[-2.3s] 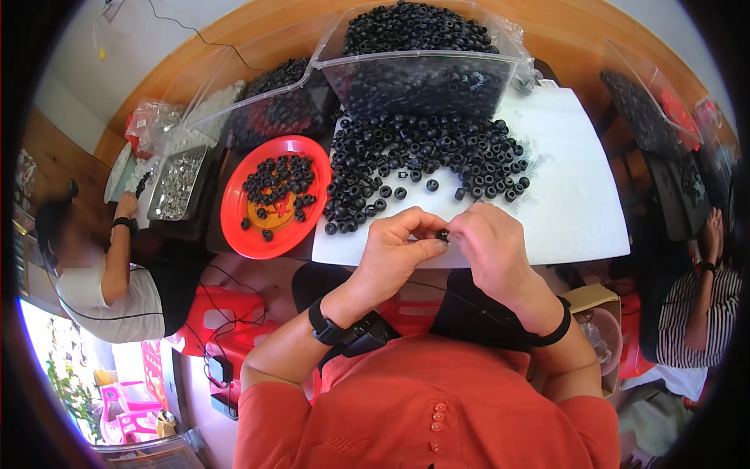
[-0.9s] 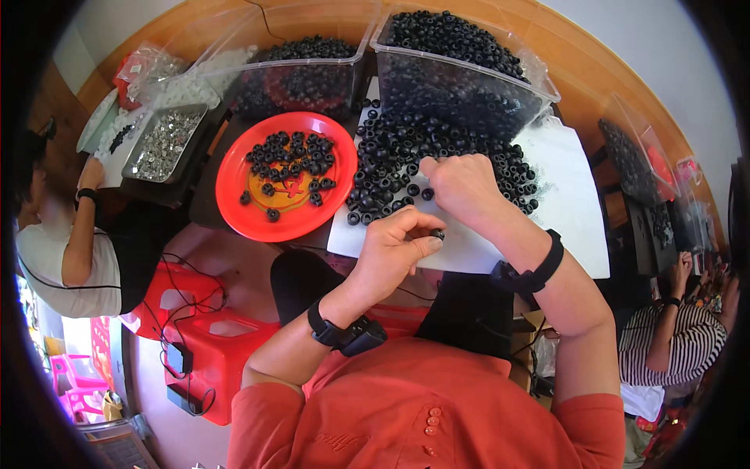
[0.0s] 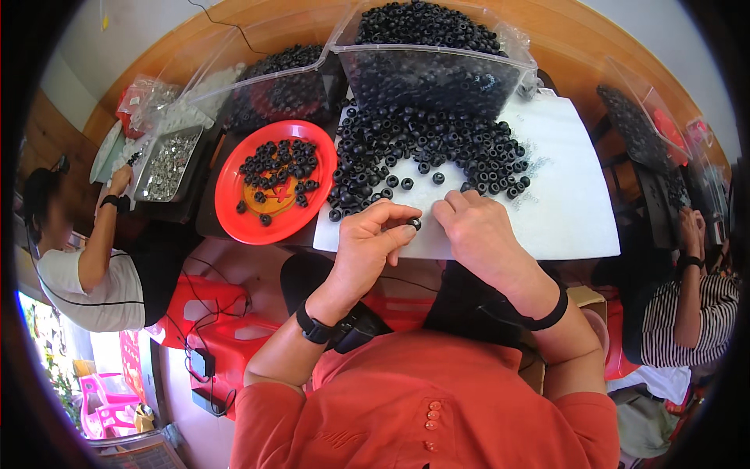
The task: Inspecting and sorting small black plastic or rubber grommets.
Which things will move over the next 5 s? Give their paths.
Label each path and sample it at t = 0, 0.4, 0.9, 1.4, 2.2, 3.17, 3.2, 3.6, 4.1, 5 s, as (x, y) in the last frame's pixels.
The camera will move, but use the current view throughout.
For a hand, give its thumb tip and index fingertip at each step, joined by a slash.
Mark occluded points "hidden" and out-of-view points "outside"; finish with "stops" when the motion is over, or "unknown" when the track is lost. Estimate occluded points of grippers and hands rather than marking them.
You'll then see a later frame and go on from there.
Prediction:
black grommet: (414, 223) (420, 226) (434, 218) (443, 217) hidden (442, 232) (442, 231) (443, 231) (447, 226) hidden
left hand: (412, 230)/(419, 215) (417, 232)/(422, 217) (430, 224)/(438, 210) (440, 222)/(443, 213) (442, 228)/(443, 218) (441, 235)/(444, 225) (441, 235)/(444, 226) (440, 237)/(441, 227) (442, 230)/(445, 228) (440, 225)/(442, 231)
right hand: (451, 225)/(452, 219) (451, 231)/(451, 225) (459, 225)/(462, 221) (454, 212)/(451, 204) (444, 220)/(454, 220) (456, 233)/(460, 229) (457, 232)/(461, 230) (455, 248)/(461, 238) (450, 234)/(463, 228) (431, 234)/(450, 229)

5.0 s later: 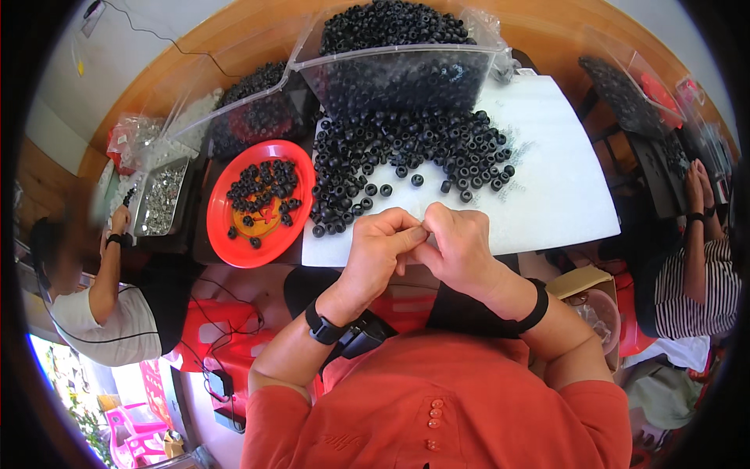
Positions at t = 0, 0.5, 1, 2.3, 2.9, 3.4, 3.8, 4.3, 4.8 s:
left hand: (424, 227)/(427, 234) (420, 248)/(430, 233) (436, 234)/(435, 226) (306, 207)/(301, 189) (452, 201)/(454, 195) (432, 212)/(436, 200) (464, 218)/(467, 210) (466, 205)/(467, 202) (456, 216)/(455, 214)
right hand: (416, 238)/(434, 231) (437, 229)/(438, 223) (442, 228)/(448, 224) (510, 203)/(515, 201) (485, 205)/(483, 202) (483, 205)/(486, 202) (489, 210)/(490, 205) (492, 203)/(494, 196) (478, 216)/(477, 208)

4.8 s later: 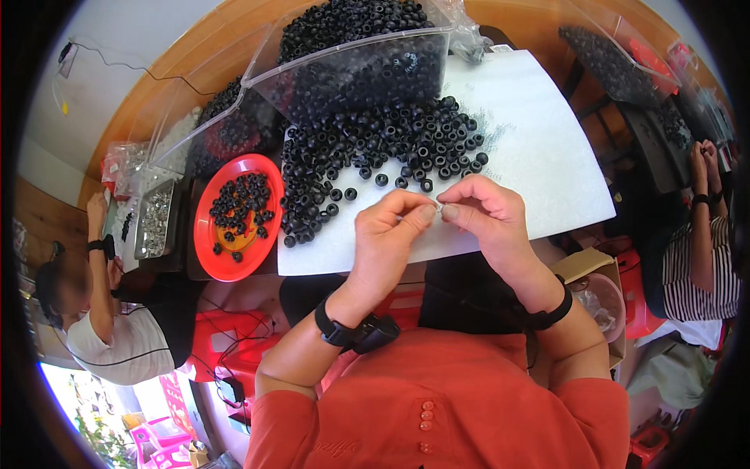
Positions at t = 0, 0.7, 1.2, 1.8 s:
black grommet: (401, 183) (413, 201) (422, 214) (375, 231)
small metal spring: (438, 206) (454, 192) hidden hidden
left hand: (426, 213)/(426, 211) (420, 191)/(420, 182) (420, 219)/(424, 208) (367, 231)/(372, 222)
right hand: (448, 212)/(446, 203) (460, 199)/(459, 191) (438, 216)/(432, 207) (403, 146)/(390, 140)

